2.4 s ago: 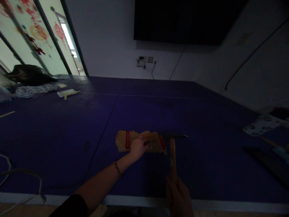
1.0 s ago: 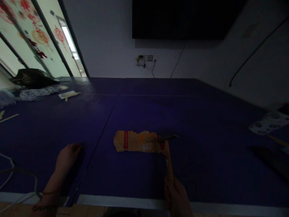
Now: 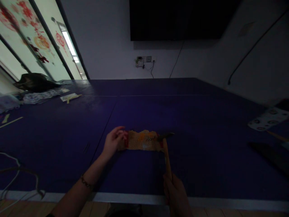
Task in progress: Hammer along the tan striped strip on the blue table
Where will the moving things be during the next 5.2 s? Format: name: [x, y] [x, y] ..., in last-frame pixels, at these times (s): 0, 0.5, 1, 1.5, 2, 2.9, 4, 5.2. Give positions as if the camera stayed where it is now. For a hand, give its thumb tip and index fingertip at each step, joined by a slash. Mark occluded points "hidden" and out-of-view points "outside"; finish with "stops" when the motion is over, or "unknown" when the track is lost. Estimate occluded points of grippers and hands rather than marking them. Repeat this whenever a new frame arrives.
wooden-handled hammer: [167, 157] [167, 158] [168, 157] [155, 157] [154, 158] [152, 158] [167, 156] [170, 155]
left hand: [124, 133]/[125, 131] [145, 141]/[146, 142] [145, 142]/[147, 142] [145, 142]/[148, 142] [145, 142]/[148, 142] [144, 142]/[147, 142] [145, 143]/[147, 141] [144, 142]/[145, 140]
right hand: [162, 175]/[165, 182] [162, 175]/[164, 182] [161, 177]/[163, 183] [152, 178]/[151, 181] [152, 178]/[152, 183] [152, 178]/[152, 181] [161, 179]/[160, 181] [165, 173]/[166, 178]

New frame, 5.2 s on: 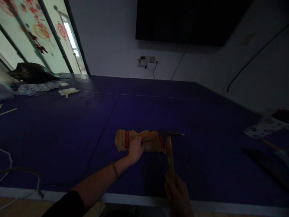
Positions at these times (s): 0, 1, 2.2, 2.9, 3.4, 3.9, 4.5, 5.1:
wooden-handled hammer: [170, 157] [170, 157] [167, 157] [167, 157] [165, 160] [156, 160] stops
small dark nail: [84, 145] hidden hidden hidden [144, 140] stops
left hand: [145, 143]/[145, 141] [90, 145]/[90, 146] [97, 149]/[96, 146] [134, 145]/[134, 149] [142, 141]/[145, 142] [144, 142]/[146, 144] stops
right hand: [166, 175]/[166, 180] [166, 174]/[166, 179] [163, 175]/[163, 180] [162, 176]/[162, 179] [160, 180]/[159, 185] [154, 182]/[153, 185] stops

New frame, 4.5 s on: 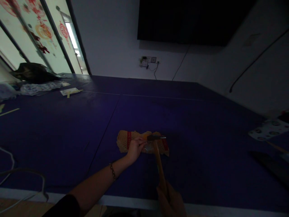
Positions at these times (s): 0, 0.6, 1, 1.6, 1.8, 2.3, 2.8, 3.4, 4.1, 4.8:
wooden-handled hammer: [159, 162] [159, 162] [157, 162] [155, 161] [156, 161] [154, 161] [154, 162] [177, 163] [173, 162] [169, 161]
right hand: [157, 186]/[155, 188] [158, 186]/[156, 189] [156, 185]/[155, 188] [155, 183]/[155, 187] [156, 183]/[154, 185] [155, 183]/[154, 182] [154, 183]/[153, 186] [173, 186]/[170, 190] [172, 186]/[170, 191] [168, 182]/[167, 188]

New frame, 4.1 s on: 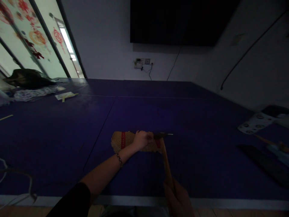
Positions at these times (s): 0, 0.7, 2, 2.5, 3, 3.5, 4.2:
wooden-handled hammer: [166, 159] [162, 158] [163, 157] [163, 157] [173, 161] [177, 161] [178, 162]
left hand: [153, 141]/[153, 141] [152, 140]/[151, 135] [152, 141]/[149, 140] [152, 142]/[150, 140] [139, 141]/[140, 125] [80, 146]/[76, 147] unknown
right hand: [164, 182]/[163, 187] [161, 179]/[161, 185] [162, 176]/[161, 182] [162, 177]/[162, 185] [168, 179]/[169, 183] [172, 178]/[173, 184] [172, 179]/[173, 184]

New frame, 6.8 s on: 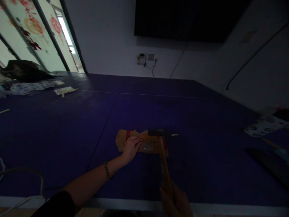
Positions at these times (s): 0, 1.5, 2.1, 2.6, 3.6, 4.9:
wooden-handled hammer: [164, 161] [152, 160] [150, 162] [151, 162] [150, 162] [208, 154]
left hand: [142, 142]/[144, 143] [141, 143]/[144, 144] [141, 144]/[142, 147] [141, 144]/[143, 147] [141, 144]/[142, 147] [149, 163]/[153, 164]
right hand: [157, 187]/[157, 187] [152, 182]/[151, 184] [150, 184]/[149, 188] [151, 183]/[150, 188] [150, 184]/[150, 184] [208, 164]/[210, 168]

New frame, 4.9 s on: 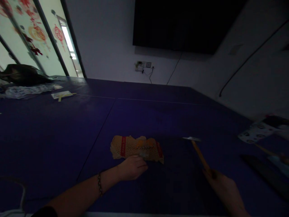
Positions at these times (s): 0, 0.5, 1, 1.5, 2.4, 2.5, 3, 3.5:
wooden-handled hammer: [203, 161] [200, 158] [200, 154] stops
right hand: [204, 171]/[206, 175] [203, 170]/[204, 173] [201, 165]/[202, 169] [175, 148]/[174, 145] [157, 145]/[155, 141] stops

